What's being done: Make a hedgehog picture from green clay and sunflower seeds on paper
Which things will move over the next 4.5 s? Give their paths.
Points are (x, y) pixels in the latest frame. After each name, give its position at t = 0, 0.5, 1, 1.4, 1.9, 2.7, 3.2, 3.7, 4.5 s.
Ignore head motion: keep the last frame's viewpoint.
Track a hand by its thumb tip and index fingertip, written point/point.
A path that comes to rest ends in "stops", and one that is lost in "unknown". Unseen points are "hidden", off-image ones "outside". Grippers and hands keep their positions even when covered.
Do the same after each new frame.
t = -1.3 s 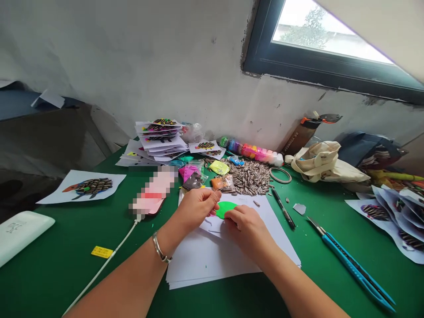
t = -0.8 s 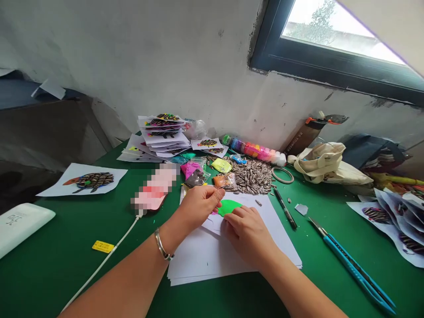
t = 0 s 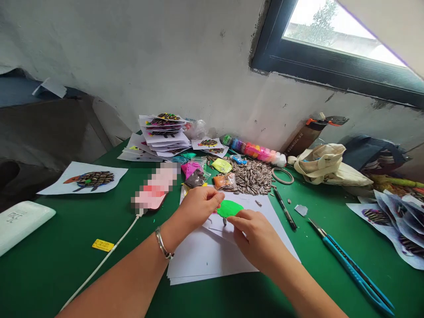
left hand: (227, 194)/(221, 209) (225, 196)/(221, 209) (225, 196)/(221, 209) (226, 197)/(221, 210) (224, 197)/(220, 209) (224, 214)/(228, 218) (223, 213)/(227, 216) (220, 212)/(225, 214) (222, 211)/(225, 212)
right hand: (238, 229)/(226, 229) (234, 228)/(223, 225) (235, 229)/(225, 231) (236, 231)/(231, 241) (242, 227)/(227, 229) (239, 229)/(228, 229) (255, 229)/(238, 225) (248, 232)/(233, 224) (249, 230)/(234, 222)

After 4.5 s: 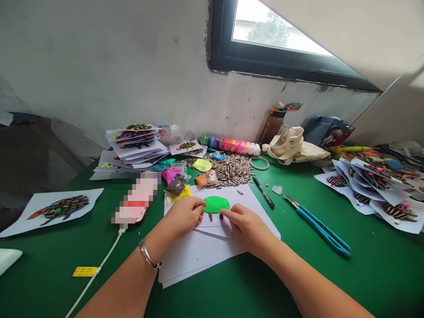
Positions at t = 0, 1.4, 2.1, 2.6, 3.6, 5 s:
left hand: (205, 209)/(209, 209) (190, 195)/(196, 197) (189, 201)/(195, 199) (193, 202)/(198, 198) (190, 197)/(198, 191) (193, 205)/(199, 208)
right hand: (233, 220)/(220, 216) (230, 220)/(214, 213) (234, 220)/(217, 213) (236, 220)/(218, 211) (230, 212)/(225, 204) (207, 217)/(204, 202)

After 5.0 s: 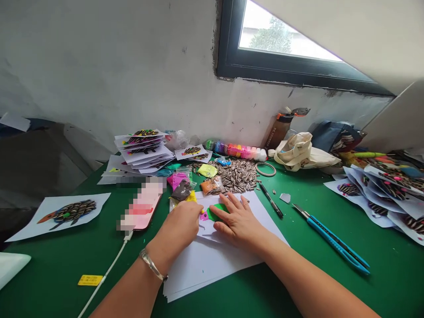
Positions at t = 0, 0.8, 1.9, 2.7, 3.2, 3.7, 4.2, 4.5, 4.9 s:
right hand: (214, 225)/(210, 209) (233, 228)/(229, 205) (243, 234)/(237, 221) (231, 240)/(224, 218) (230, 238)/(225, 220) (232, 227)/(229, 212) (234, 220)/(231, 205) (236, 217)/(234, 204) (240, 214)/(236, 201)

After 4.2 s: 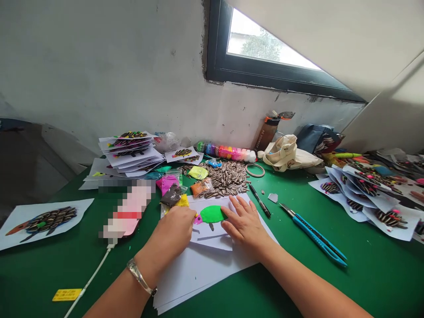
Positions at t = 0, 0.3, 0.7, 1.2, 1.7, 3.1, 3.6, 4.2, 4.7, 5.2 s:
striped sunflower seed: hidden hidden hidden hidden hidden (204, 203) (204, 206) (204, 210) (202, 212) (202, 214)
right hand: (224, 223)/(222, 208) (226, 219)/(224, 206) (230, 216)/(227, 203) (224, 192)/(222, 198) (224, 193)/(219, 193) (212, 204)/(205, 205) (205, 200)/(205, 204) (211, 209)/(204, 211) (209, 210)/(204, 215) (208, 210)/(205, 219)

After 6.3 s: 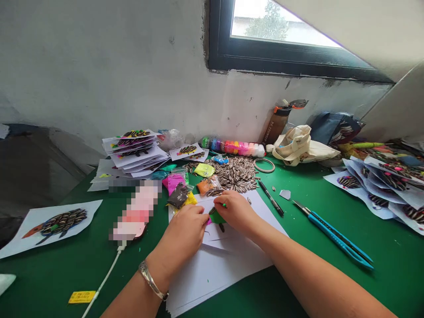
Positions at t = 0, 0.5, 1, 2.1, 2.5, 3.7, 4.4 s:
striped sunflower seed: hidden hidden (220, 210) (211, 215) stops
striped sunflower seed: hidden hidden hidden hidden hidden (213, 196) (217, 210)
right hand: (218, 204)/(215, 209) (209, 195)/(210, 200) (225, 207)/(217, 209) (218, 213)/(215, 220) (215, 212)/(215, 222) (219, 193)/(218, 200) (225, 210)/(220, 216)

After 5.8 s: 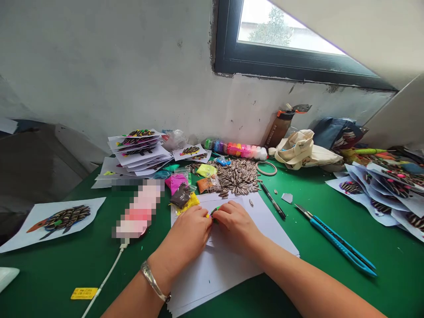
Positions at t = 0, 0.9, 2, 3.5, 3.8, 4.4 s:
striped sunflower seed: hidden hidden (222, 193) (218, 220) stops
right hand: (217, 218)/(215, 223) (221, 216)/(224, 226) (227, 192)/(223, 195) (224, 219)/(223, 227) stops

